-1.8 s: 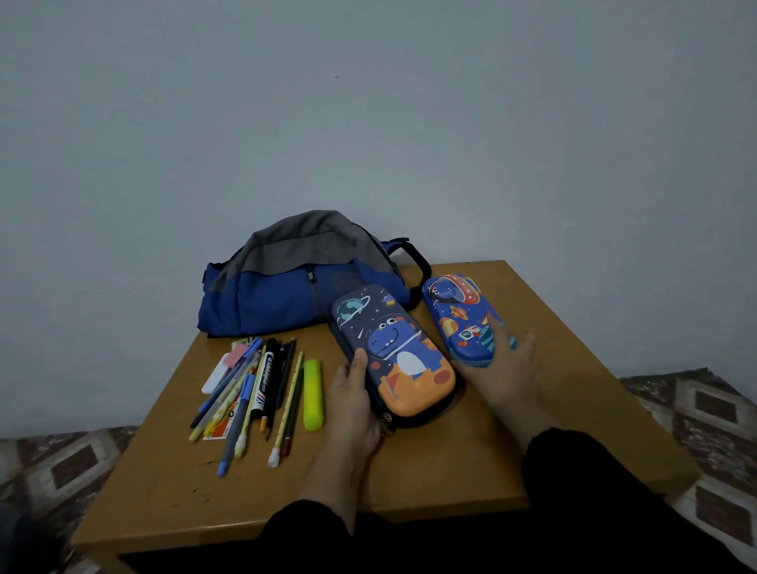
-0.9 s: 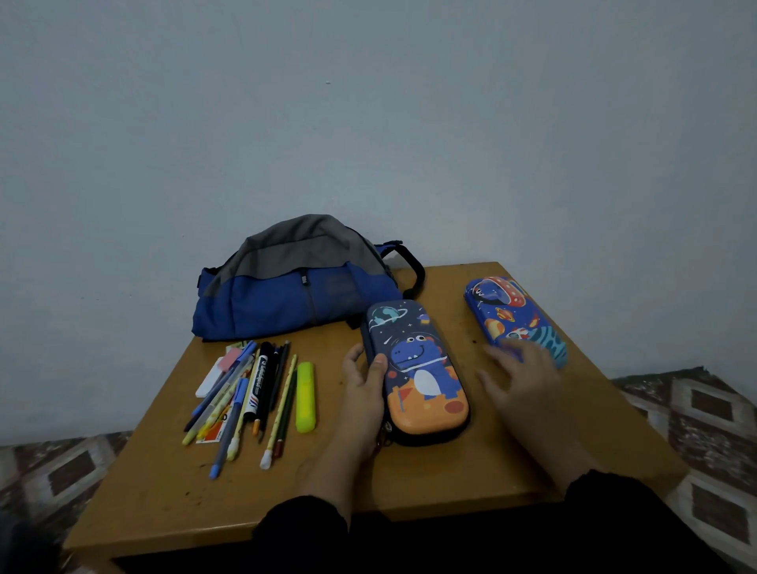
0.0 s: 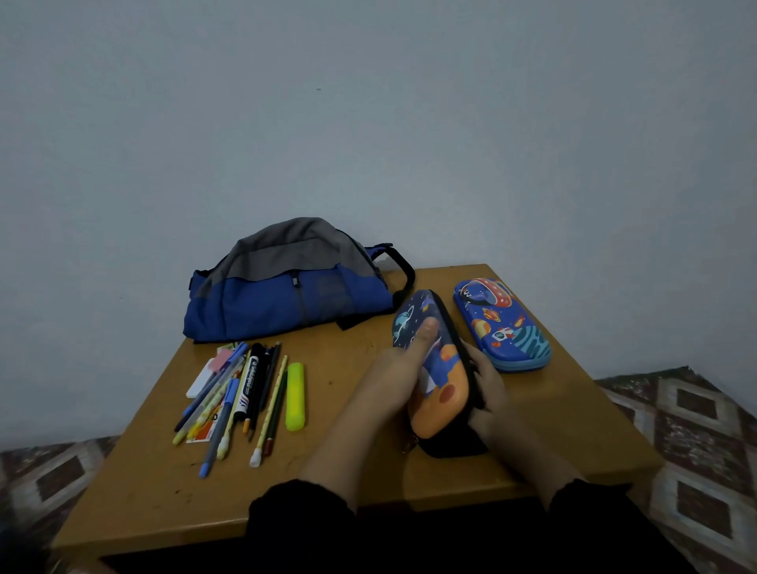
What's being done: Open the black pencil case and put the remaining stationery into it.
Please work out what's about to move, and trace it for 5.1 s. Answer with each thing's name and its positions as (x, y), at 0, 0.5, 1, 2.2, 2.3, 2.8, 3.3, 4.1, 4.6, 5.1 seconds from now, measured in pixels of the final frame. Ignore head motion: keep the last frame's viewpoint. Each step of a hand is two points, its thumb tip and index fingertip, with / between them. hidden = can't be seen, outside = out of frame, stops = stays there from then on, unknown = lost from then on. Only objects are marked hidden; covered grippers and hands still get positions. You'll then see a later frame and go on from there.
black dinosaur pencil case: (440, 373) (424, 383) (414, 394) (417, 401) stops
yellow highlighter: (296, 395) (296, 395) (296, 395) (316, 358) (318, 327) (423, 314) (451, 335) (449, 338) (451, 356) (451, 357)
left hand: (439, 309)/(440, 365) (391, 346)/(402, 362) (330, 392)/(332, 367) (317, 364)/(304, 367) (329, 336)/(307, 323) (420, 302)/(405, 285) (453, 330)/(447, 321) (443, 334)/(446, 327) (449, 352)/(452, 349) (447, 342)/(445, 333)
right hand: (441, 401)/(448, 341) (477, 382)/(471, 356) (482, 388)/(475, 363) (479, 378)/(466, 362) (472, 370)/(463, 359) (467, 379)/(467, 359) (467, 381)/(465, 349) (468, 384)/(459, 357) (467, 379)/(461, 358) (468, 378)/(464, 371)

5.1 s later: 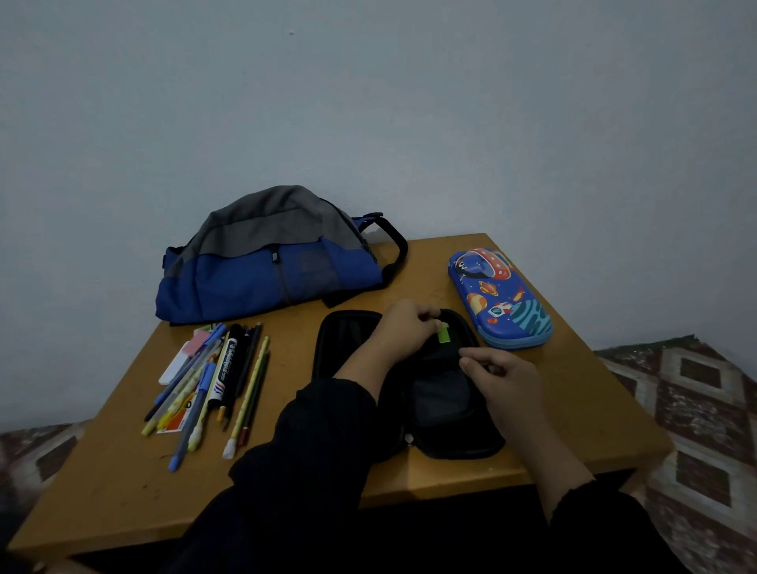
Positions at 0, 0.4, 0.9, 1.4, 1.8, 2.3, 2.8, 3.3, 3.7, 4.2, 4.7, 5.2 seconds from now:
dark pencil with red end: (254, 399) (254, 399) (262, 379) (270, 360) (285, 363) (314, 334) (360, 374) (339, 375) (339, 375) hidden hidden hidden
yellow patterned pencil with white cap: (247, 395) (247, 395) (247, 395) (247, 395) (247, 395) (247, 395) (247, 395) (228, 372) (264, 395) (329, 368) (345, 390) (345, 390)
slim black pen: (248, 360) (248, 360) (248, 360) (248, 360) (248, 360) (248, 360) (248, 360) (248, 360) (248, 360) (248, 360) (248, 360) (262, 347)
left hand: (439, 319)/(438, 309) (386, 323)/(395, 316) (271, 366)/(276, 355) (274, 380)/(275, 370) (276, 381)/(279, 367) (306, 337)/(317, 334) (316, 343)/(325, 326) (252, 406)/(248, 382) (305, 368)/(310, 366) (361, 362)/(369, 368) (283, 354)/(282, 336) (261, 383)/(257, 363)
right hand: (461, 359)/(457, 351) (464, 355)/(455, 348) (386, 374)/(387, 354) (384, 371)/(386, 356) (365, 373)/(379, 376) (369, 369)/(376, 379) (371, 365)/(376, 380) (371, 365)/(378, 379) (372, 364)/(377, 378) (374, 361)/(377, 374) (373, 361)/(377, 374) (384, 349)/(380, 359)

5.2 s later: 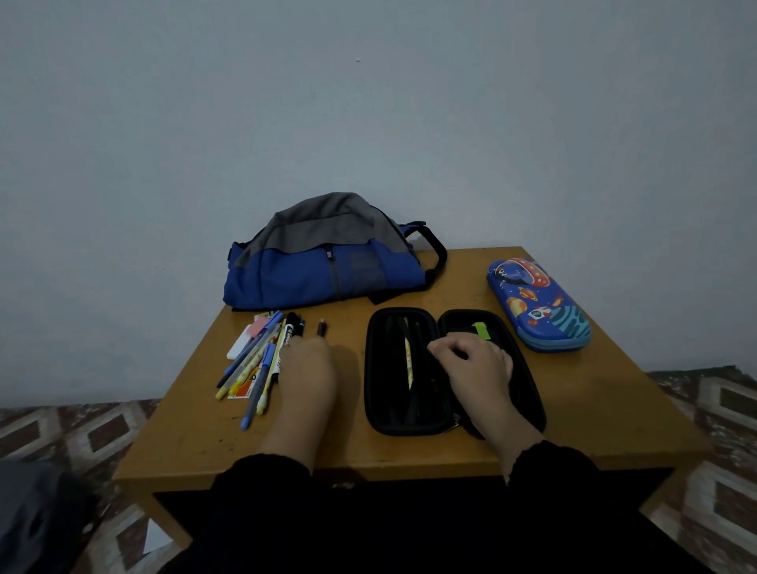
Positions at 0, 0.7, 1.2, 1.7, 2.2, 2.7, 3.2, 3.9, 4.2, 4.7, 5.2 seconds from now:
slim black pen: (322, 330) (474, 311) (497, 324) (497, 336) (503, 360) (502, 364) (495, 356) stops
black pen with orange tip: (299, 330) (299, 330) (299, 330) (299, 330) (299, 330) (299, 330) (299, 330) (309, 329) (316, 338) (328, 339) (394, 365)
left hand: (317, 363)/(312, 346) (469, 323)/(460, 323) (490, 331)/(481, 326) (471, 304)/(468, 290) (495, 327)/(487, 315) (493, 328)/(482, 316) (376, 302)/(380, 291) (306, 361)/(298, 349) (311, 372)/(300, 360) (321, 361)/(310, 352) (391, 353)/(382, 348)
right hand: (432, 339)/(428, 348) (511, 351)/(511, 340) (513, 352)/(511, 342) (513, 352)/(511, 341) (514, 351)/(510, 341) (513, 350)/(509, 341) (515, 341)/(510, 337) (402, 355)/(417, 367) (415, 360)/(427, 378) stops

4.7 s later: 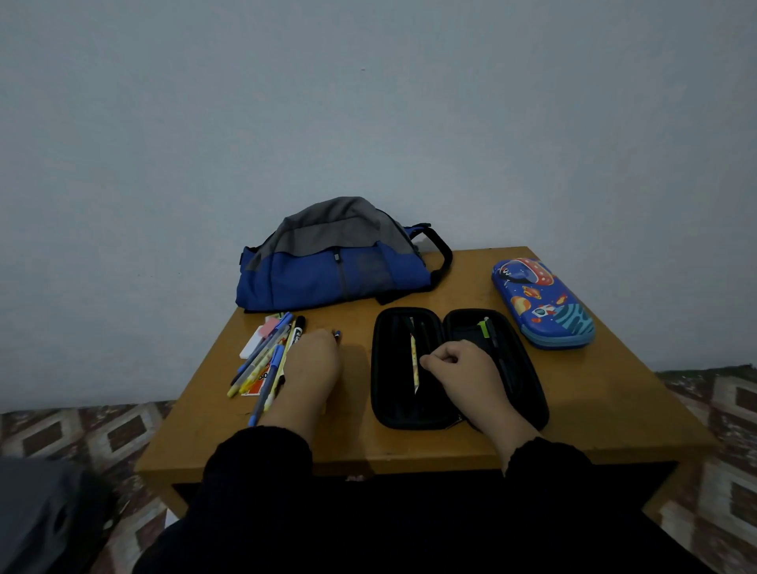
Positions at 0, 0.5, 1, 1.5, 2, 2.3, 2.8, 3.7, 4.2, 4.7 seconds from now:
black pen with orange tip: (336, 337) (398, 361) (410, 367) hidden hidden hidden hidden hidden hidden hidden
black and white marker: (293, 336) (293, 336) (293, 336) (293, 336) (293, 336) (293, 336) (301, 326) (401, 354) (416, 363) (417, 360)
left hand: (330, 359)/(319, 351) (397, 351)/(388, 346) (403, 343)/(401, 348) (413, 353)/(409, 334) (416, 365)/(412, 352) (395, 340)/(396, 335) (302, 360)/(297, 336) (407, 353)/(398, 352) (417, 365)/(417, 362) (414, 362)/(417, 360)

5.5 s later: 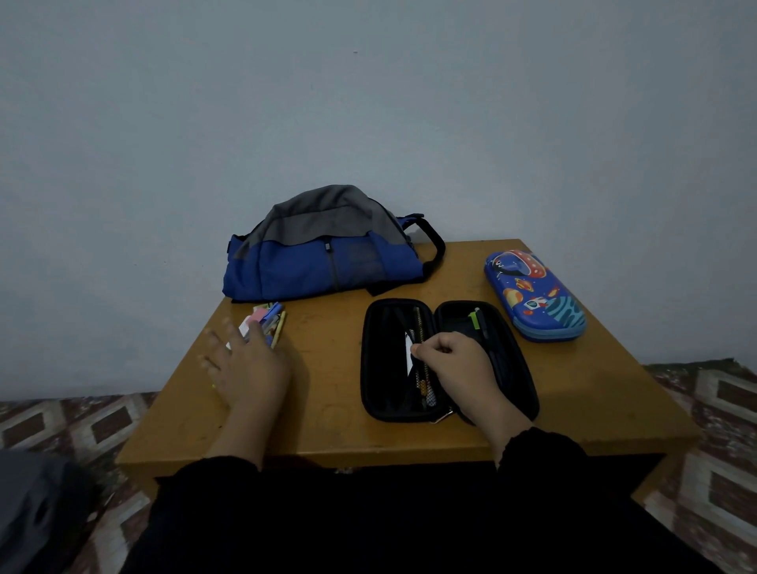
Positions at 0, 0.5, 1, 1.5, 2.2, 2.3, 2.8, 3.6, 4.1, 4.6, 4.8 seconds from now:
pale yellow pencil with cap: (278, 331) (299, 329) (339, 329) (341, 332) (388, 361) (394, 361) (400, 363) (398, 356) stops
light blue capped pen: (278, 353) (288, 344) (329, 344) (320, 358) (306, 381) (306, 381) (306, 381) (306, 381) (306, 381) (329, 355) (337, 325)
dark blue pen: (271, 314) (279, 320) (316, 320) (317, 321) (308, 337) stops
gray pencil with yellow cap: hidden hidden (328, 328) (327, 326) (312, 350) stops
white eraser: (244, 327) (253, 330) (290, 330) (292, 327) (289, 333) stops
pink eraser: (258, 315) (268, 319) (305, 319) stops
left hand: (275, 343)/(249, 318) (296, 338)/(272, 324) (337, 340)/(314, 322) (336, 344)/(324, 346) (391, 338)/(374, 349) (394, 339)/(379, 344) (394, 352)/(400, 351) (364, 349)/(373, 333) (316, 342)/(312, 328) (311, 359)/(309, 362) (325, 332)/(325, 338)
right hand: (411, 342)/(424, 364) (410, 342)/(424, 364) (410, 343)/(421, 362) (411, 344)/(420, 363) (411, 342)/(422, 364) (412, 343)/(422, 364) (410, 342)/(418, 361) (411, 342)/(419, 362) (411, 343)/(421, 363) (411, 339)/(419, 362) (431, 321)/(421, 335)

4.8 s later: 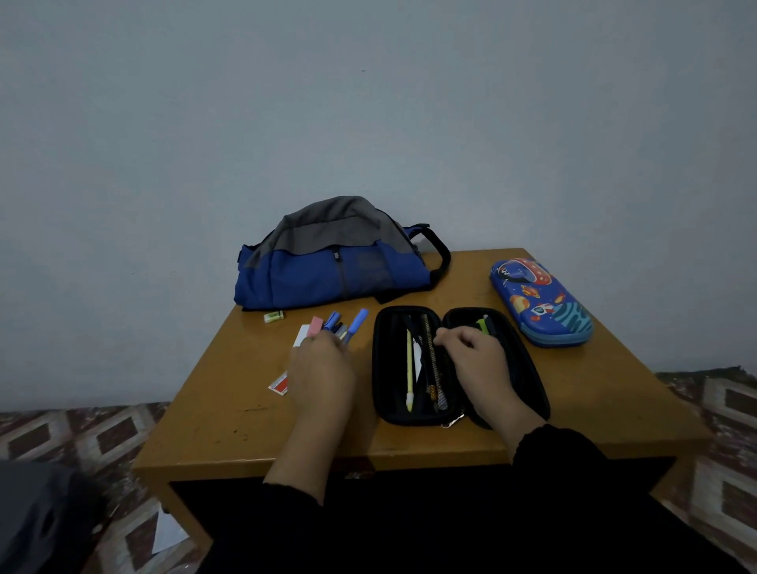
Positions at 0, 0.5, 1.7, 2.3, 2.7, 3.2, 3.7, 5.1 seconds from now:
light blue capped pen: (351, 329) (450, 316) (490, 345) (492, 356) (493, 356) (494, 355) hidden (490, 354)
yellow patterned pen: (334, 356) (334, 356) (334, 356) (334, 356) (334, 356) (334, 356) (334, 356) (400, 339)
left hand: (337, 338)/(337, 344) (446, 309)/(448, 314) (474, 333)/(475, 335) (470, 334)/(483, 323) (473, 333)/(479, 323) (473, 331)/(480, 326) (370, 314)/(374, 304) (395, 340)/(395, 347)
right hand: (442, 326)/(432, 340) (514, 339)/(512, 341) (506, 345)/(501, 336) (503, 343)/(496, 331) (500, 344)/(493, 331) (512, 339)/(504, 328) (460, 321)/(451, 324) (417, 341)/(422, 355)

